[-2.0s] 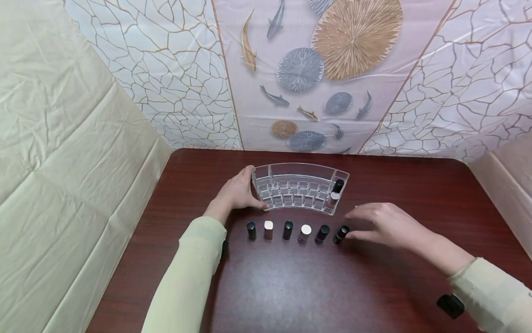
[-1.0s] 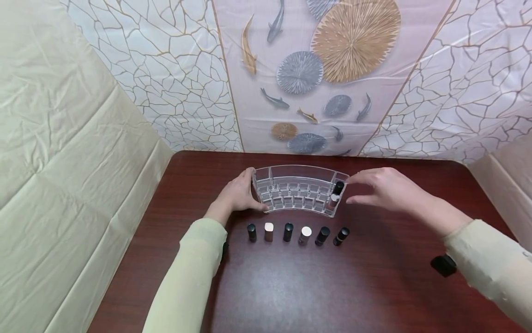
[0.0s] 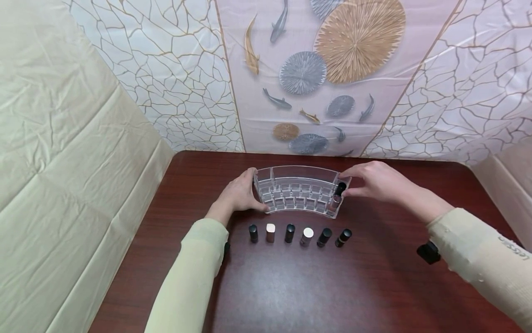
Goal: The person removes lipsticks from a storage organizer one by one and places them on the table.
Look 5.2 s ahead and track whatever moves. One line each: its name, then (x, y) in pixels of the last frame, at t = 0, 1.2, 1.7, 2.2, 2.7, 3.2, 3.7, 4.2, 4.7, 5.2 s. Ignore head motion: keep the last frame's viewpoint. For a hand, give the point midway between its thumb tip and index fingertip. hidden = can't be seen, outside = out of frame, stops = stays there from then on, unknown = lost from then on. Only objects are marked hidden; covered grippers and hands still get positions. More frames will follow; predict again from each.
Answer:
black lipstick tube: (340, 190) (340, 190) (340, 190) (340, 190) (340, 189) (340, 189) (342, 185) (350, 186) (360, 197) (364, 213)
right hand: (345, 186) (345, 188) (346, 188) (345, 187) (344, 187) (343, 186) (347, 182) (355, 185) (366, 196) (369, 211)

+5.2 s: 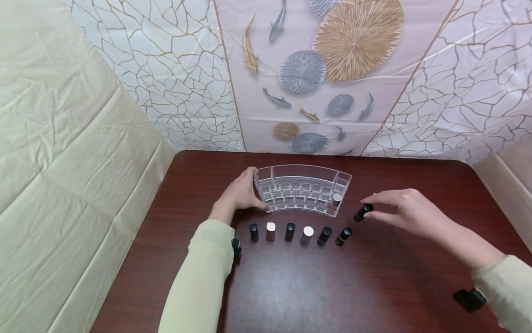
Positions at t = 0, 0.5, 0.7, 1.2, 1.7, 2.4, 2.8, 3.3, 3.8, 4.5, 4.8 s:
black lipstick tube: (363, 212) (365, 229) (364, 234) (364, 237) stops
right hand: (369, 210) (370, 225) (370, 229) (370, 232) (370, 234) (371, 215) (371, 208) (365, 202) (353, 197) (344, 194) (342, 196)

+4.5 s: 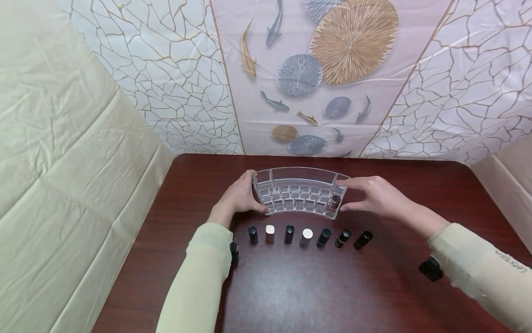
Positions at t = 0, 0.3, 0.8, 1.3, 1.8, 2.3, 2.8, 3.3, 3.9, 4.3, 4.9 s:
pink lipstick with clear silver cap: (334, 203) (334, 203) (334, 204) (335, 202) (337, 202) (342, 200) (357, 204) (377, 210) (390, 222) (390, 234) (386, 243)
right hand: (342, 196) (341, 198) (339, 200) (338, 200) (344, 197) (349, 196) (365, 201) (385, 205) (400, 217) (399, 230) (394, 238)

